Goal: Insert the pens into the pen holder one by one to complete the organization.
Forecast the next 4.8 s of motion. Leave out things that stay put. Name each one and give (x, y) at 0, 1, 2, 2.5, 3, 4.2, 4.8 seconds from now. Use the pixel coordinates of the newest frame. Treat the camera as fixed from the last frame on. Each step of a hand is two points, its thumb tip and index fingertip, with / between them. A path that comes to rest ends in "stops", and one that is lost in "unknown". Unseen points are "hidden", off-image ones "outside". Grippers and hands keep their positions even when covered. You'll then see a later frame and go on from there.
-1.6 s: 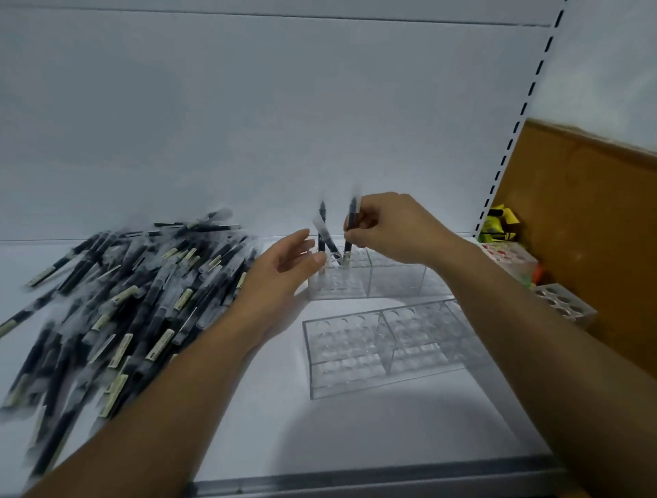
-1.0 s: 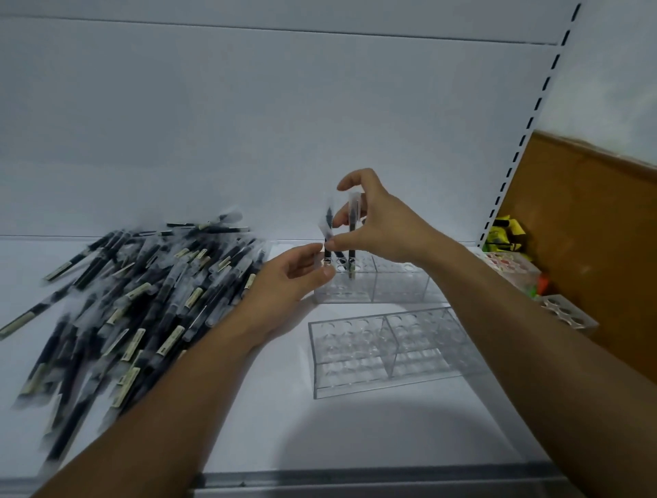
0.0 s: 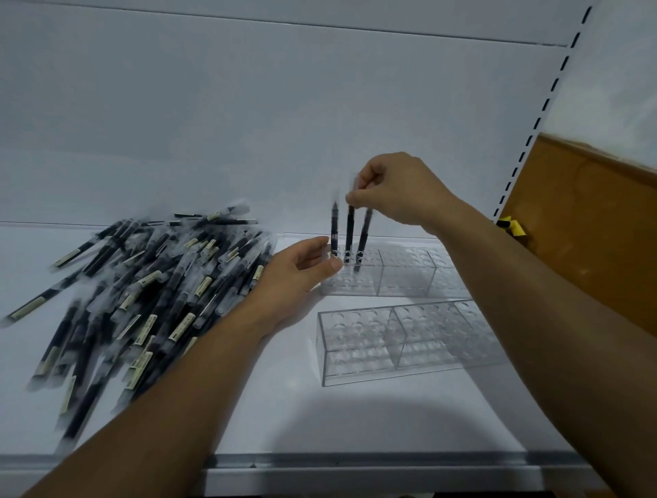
black pen with clear cap: (350, 226) (338, 213) stops
black pen with clear cap: hidden hidden hidden hidden (223, 223) (370, 182) (367, 203)
black pen with clear cap: hidden hidden hidden hidden hidden (301, 174) (342, 175)
black pen with clear cap: hidden hidden hidden hidden hidden (297, 191) (336, 197)
left hand: (335, 265)/(332, 242) (325, 240)/(310, 228) (231, 254)/(222, 241) (198, 221)/(194, 205) (221, 216)/(221, 221) (292, 158)/(305, 151) (337, 161)/(346, 153)
right hand: (347, 196)/(356, 192) (382, 264)/(379, 225) (266, 256)/(265, 246) (226, 269)/(241, 268) (235, 218)/(249, 196) (371, 184)/(376, 182) (359, 207)/(372, 206)

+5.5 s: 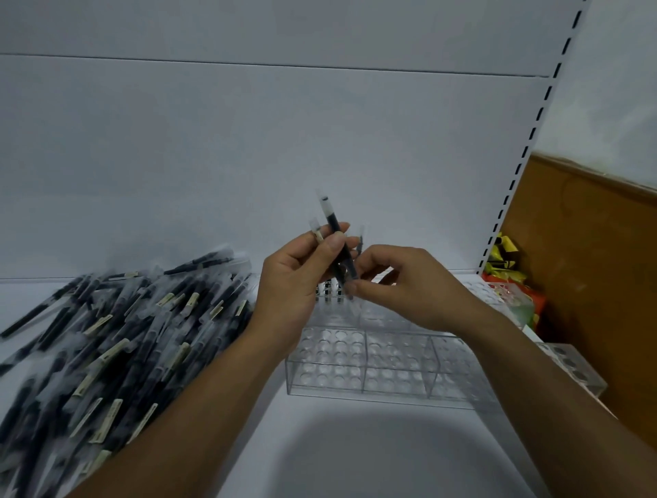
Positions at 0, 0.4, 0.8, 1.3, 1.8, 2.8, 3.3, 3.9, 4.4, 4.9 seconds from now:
black pen with clear cap: (339, 241) (392, 192) (404, 232) (368, 268) (365, 265) (358, 259) stops
black pen with clear cap: (331, 259) (317, 265) (323, 269) (320, 267) (315, 250) (384, 235) (373, 259) stops
left hand: (337, 234)/(352, 224) (312, 232)/(325, 222) (317, 233)/(328, 223) (314, 232)/(327, 226) (290, 217)/(310, 219) (332, 281)/(313, 257) (331, 283)/(314, 257) (254, 252)/(254, 239) (59, 350)/(46, 337) (120, 326)/(99, 322)
right hand: (345, 286)/(349, 281) (424, 216)/(424, 204) (414, 192)/(413, 201) (358, 246)/(372, 252) (339, 283)/(336, 270) (391, 203)/(391, 208) (365, 242)/(377, 247) (272, 294)/(286, 291) (127, 363)/(153, 334) (120, 369)/(150, 368)

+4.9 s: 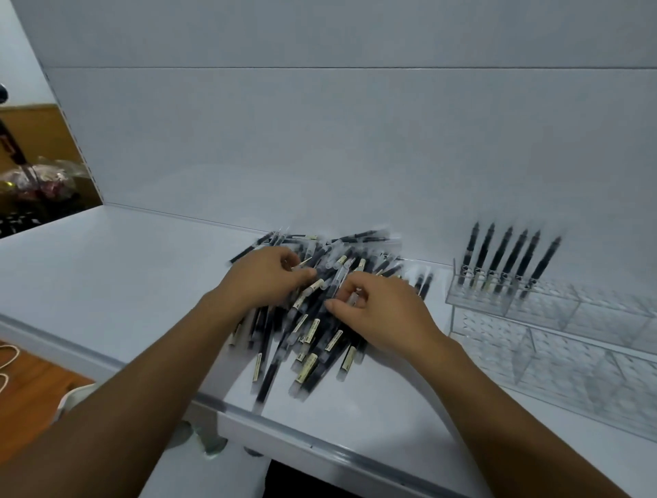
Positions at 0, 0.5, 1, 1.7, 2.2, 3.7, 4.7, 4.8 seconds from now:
black pen with clear cap: hidden (359, 289) (362, 299) (386, 265) (573, 238) (551, 266) stops
black pen with clear cap: hidden hidden hidden (335, 225) (502, 194) (581, 219) (590, 240) (590, 240)
black pen with clear cap: hidden hidden hidden (320, 242) (472, 234) (539, 253) (537, 263) (536, 264)
left hand: (318, 269)/(300, 264) (298, 258)/(303, 266) (290, 256)/(290, 273) (323, 225)/(328, 237) (471, 212)/(494, 221) (543, 228)/(574, 243) (543, 230)/(560, 239) (544, 230)/(559, 238)
right hand: (325, 297)/(341, 303) (364, 269)/(371, 252) (351, 266)/(358, 253) (385, 223)/(389, 213) (594, 199)/(597, 184) (596, 227)/(591, 217) (580, 227)/(583, 232) (583, 226)/(583, 231)

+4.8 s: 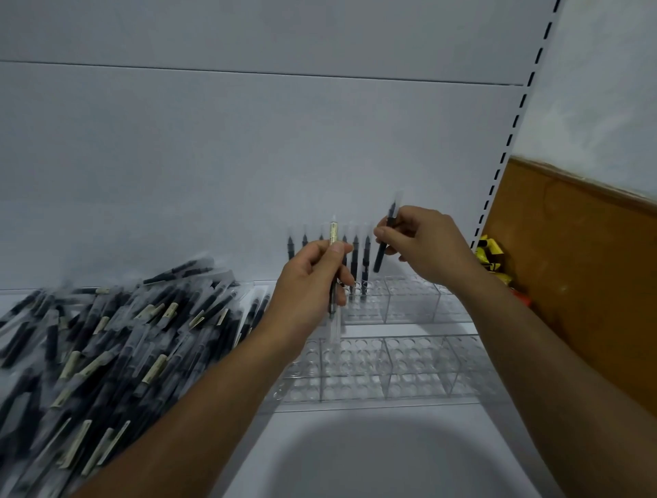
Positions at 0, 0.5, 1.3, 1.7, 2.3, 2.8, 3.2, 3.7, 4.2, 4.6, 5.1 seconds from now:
black pen with clear cap: (385, 237) (379, 266) stops
black pen with clear cap: (333, 277) (340, 274) (376, 212) (421, 228) (393, 262) (391, 265) stops
black pen with clear cap: hidden hidden hidden hidden hidden hidden hidden hidden hidden (159, 318) (215, 245)
left hand: (337, 240)/(353, 245) (338, 241)/(353, 246) (336, 247)/(349, 251) (356, 325)/(346, 286) (352, 320)/(345, 282) (302, 278)/(308, 273) (115, 324)/(101, 315) (122, 303)/(108, 309) (168, 302)/(141, 310) (142, 298)/(144, 314) (124, 262)/(140, 250)
right hand: (376, 226)/(380, 229) (367, 262)/(384, 271) (412, 225)/(401, 218) (430, 203)/(430, 208) (387, 246)/(395, 251) (349, 262)/(370, 274) (162, 330)/(182, 309) (132, 315)/(144, 298) (160, 326)/(168, 303) (161, 314)/(172, 315) (232, 272)/(238, 240)

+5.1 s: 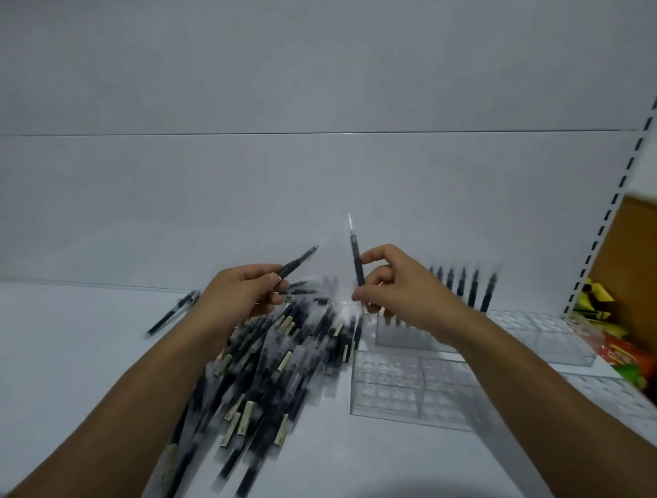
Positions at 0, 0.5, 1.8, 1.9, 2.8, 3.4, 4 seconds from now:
black pen with clear cap: (357, 265) (526, 261) (498, 301) stops
black pen with clear cap: (288, 269) (461, 251) (487, 277) (489, 281) (525, 272) (510, 299) (510, 299)
black pen with clear cap: hidden (456, 255) (478, 276) (481, 279) (481, 278) (484, 281) (556, 264)
left hand: (272, 274)/(280, 266) (444, 270)/(454, 253) (463, 291)/(475, 271) (466, 293)/(477, 273) (459, 289)/(474, 274) (462, 291)/(477, 275) (499, 339)/(494, 311)
right hand: (352, 289)/(358, 264) (518, 267)/(514, 268) (495, 280)/(488, 289) (494, 277)/(487, 287) (520, 270)/(524, 277) (512, 296)/(521, 303) (562, 252)/(552, 261)

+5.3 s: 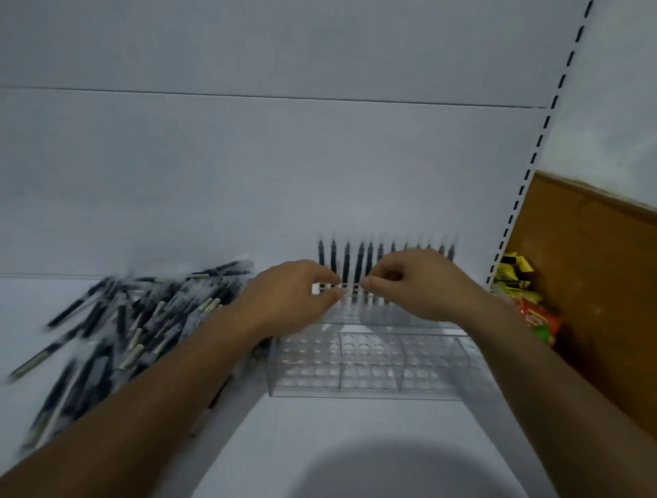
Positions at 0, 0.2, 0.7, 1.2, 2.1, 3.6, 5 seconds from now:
black pen with clear cap: hidden hidden hidden (242, 337) (233, 299) (491, 230) (481, 239)
pair of black pens: hidden hidden hidden hidden hidden (422, 240) (433, 254)
left hand: (344, 286)/(342, 276) (235, 297)/(235, 292) (206, 319)/(195, 309) (207, 318)/(189, 324) (206, 326)/(178, 307) (434, 246)/(427, 247) (442, 264)/(437, 262)
right hand: (357, 277)/(367, 286) (257, 292)/(270, 294) (243, 319)/(257, 311) (242, 322)/(251, 322) (223, 291)/(226, 279) (485, 234)/(486, 227) (472, 242)/(476, 235)

